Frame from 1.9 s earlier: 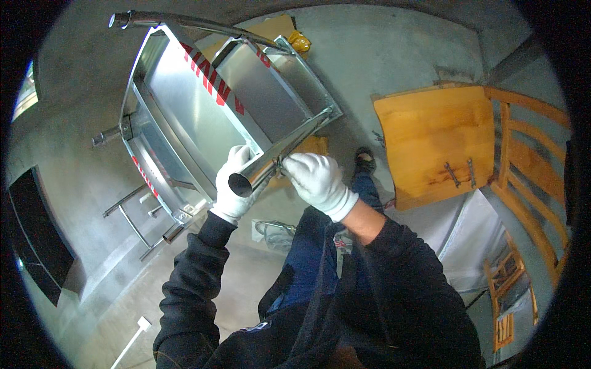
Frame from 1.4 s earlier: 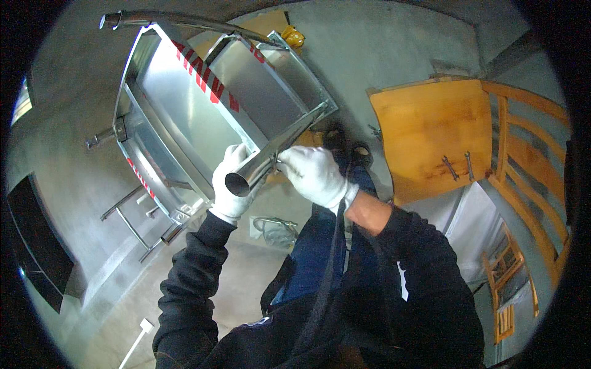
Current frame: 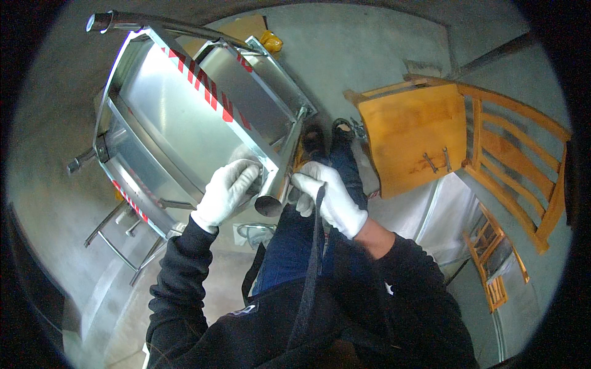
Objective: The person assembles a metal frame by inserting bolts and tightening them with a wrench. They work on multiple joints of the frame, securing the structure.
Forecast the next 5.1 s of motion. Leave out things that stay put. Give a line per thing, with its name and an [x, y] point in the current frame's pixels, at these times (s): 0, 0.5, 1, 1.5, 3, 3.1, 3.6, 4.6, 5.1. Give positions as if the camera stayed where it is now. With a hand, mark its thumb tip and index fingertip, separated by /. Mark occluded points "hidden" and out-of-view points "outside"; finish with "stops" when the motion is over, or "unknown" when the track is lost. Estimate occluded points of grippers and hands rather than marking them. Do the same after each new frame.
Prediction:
metal hex key: [293, 175] [294, 176] [292, 177] [291, 180] [291, 169] [292, 169] [313, 160] [292, 173] [293, 179]
left hand: [256, 173]/[258, 169] [258, 174]/[257, 171] [255, 180]/[255, 173] [253, 180]/[249, 174] [251, 185]/[255, 172] stops

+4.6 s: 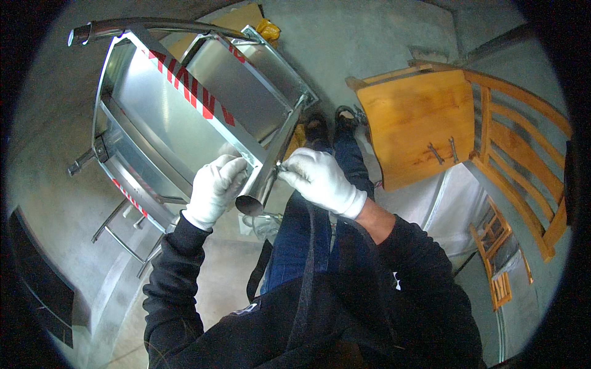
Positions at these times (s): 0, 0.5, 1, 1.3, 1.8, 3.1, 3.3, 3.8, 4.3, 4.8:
metal hex key: [282, 167] [282, 173] [283, 173] [303, 146] [283, 173] [289, 151] [281, 174] [284, 165] [283, 167] [286, 173]
right hand: [282, 176]/[287, 168] [285, 161]/[280, 172] [286, 165]/[285, 168] [294, 161]/[290, 160] [288, 179]/[288, 175] [280, 165]/[280, 168] [281, 164]/[280, 173] [280, 169]/[288, 137] [289, 175]/[284, 157] [286, 177]/[285, 177]

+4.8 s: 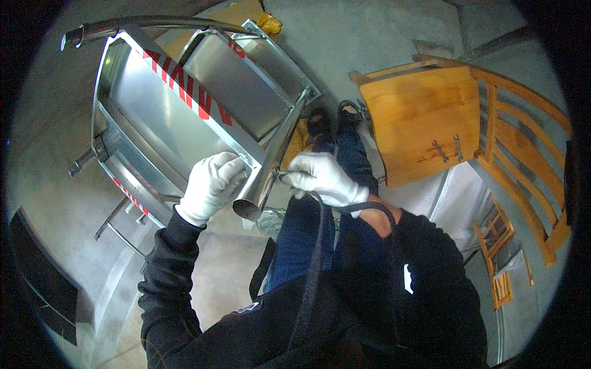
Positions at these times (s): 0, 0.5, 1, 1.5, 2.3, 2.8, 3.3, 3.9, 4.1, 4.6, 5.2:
right hand: [285, 177]/[285, 176] [284, 172]/[275, 180] [295, 176]/[293, 174] [287, 181]/[286, 174] [294, 179]/[285, 168] [282, 172]/[278, 179] [280, 172]/[278, 179] [282, 172]/[282, 174] [286, 169]/[284, 172] [296, 164]/[296, 165] [310, 158]/[303, 161]

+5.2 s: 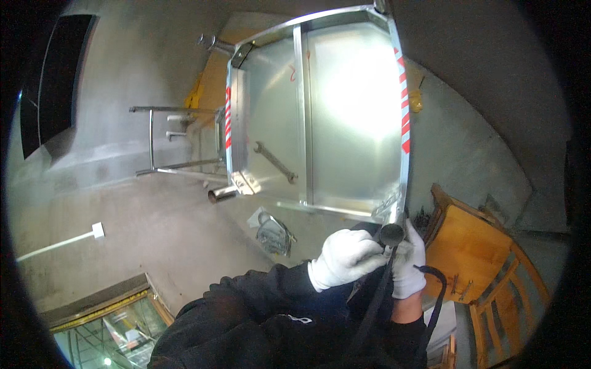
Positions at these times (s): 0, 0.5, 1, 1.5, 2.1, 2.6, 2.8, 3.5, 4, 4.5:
metal hex key: hidden hidden [395, 225] hidden hidden [410, 229] [408, 231] [403, 224] [409, 227] [409, 225]
left hand: [380, 260]/[378, 249] [394, 244]/[382, 240] [387, 240]/[388, 230] [383, 246]/[388, 239] [379, 206]/[381, 196] [380, 201]/[380, 194] stops
right hand: [405, 226]/[397, 224] [397, 232]/[396, 216] [405, 217]/[399, 217] [395, 238]/[398, 231] [402, 232]/[404, 226] [398, 227]/[404, 223] [398, 229]/[403, 224] [401, 230]/[404, 224] [400, 226]/[404, 223] [401, 225]/[405, 225]

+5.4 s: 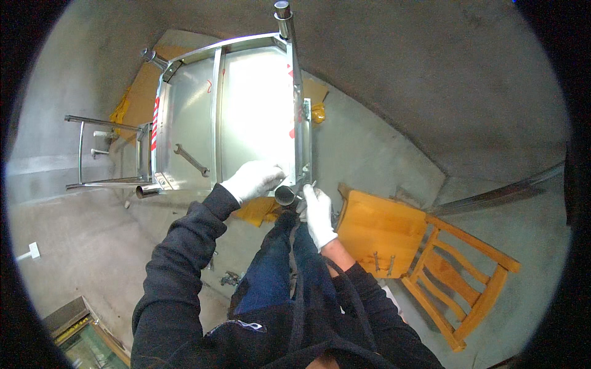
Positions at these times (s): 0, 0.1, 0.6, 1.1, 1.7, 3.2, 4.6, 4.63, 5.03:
metal hex key: [310, 187] [312, 187] [300, 195] [300, 195] [321, 191] [359, 100] hidden hidden hidden
left hand: [278, 184]/[281, 178] [279, 184]/[283, 179] [281, 183]/[284, 176] [287, 173]/[282, 175] [283, 176]/[279, 177] [296, 67]/[278, 63] [293, 68]/[272, 70] [290, 75]/[270, 78] [303, 218]/[308, 214]
right hand: [307, 187]/[302, 197] [308, 186]/[303, 196] [307, 184]/[303, 191] [304, 184]/[301, 194] [313, 193]/[311, 197] [362, 90]/[362, 91] [309, 26]/[308, 29] [306, 23]/[305, 26] [279, 24]/[281, 30]

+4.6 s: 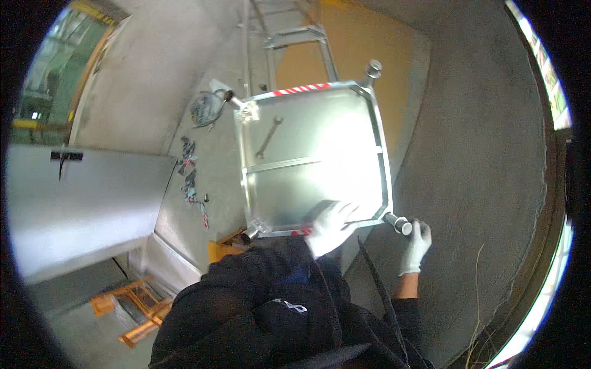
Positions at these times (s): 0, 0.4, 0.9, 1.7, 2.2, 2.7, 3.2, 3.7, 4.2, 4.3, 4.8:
steel trolley frame with shelves: [314, 160] [315, 159] [324, 156] [341, 157] [331, 135] [334, 132] [339, 138] stops
long steel bolt: hidden hidden hidden [274, 129] [274, 129] [274, 129] [274, 129] [274, 129] [274, 129] [274, 129] [284, 136]
left hand: [354, 225]/[352, 207] [245, 240]/[250, 238] [259, 213]/[267, 213] [264, 198]/[271, 198] [242, 166]/[258, 166] [246, 171]/[265, 171] [226, 245]/[233, 244] [220, 176]/[229, 176] [227, 156]/[234, 157] [228, 159]/[234, 162] [235, 166]/[240, 169]
right hand: [417, 223]/[415, 221] [415, 200]/[409, 202] [389, 199]/[388, 197] [398, 219]/[400, 219] [384, 194]/[382, 192] [388, 186]/[386, 184] [430, 180]/[428, 178] [221, 193]/[229, 191] [276, 130]/[282, 131] [279, 127]/[287, 128] [287, 142]/[292, 143]

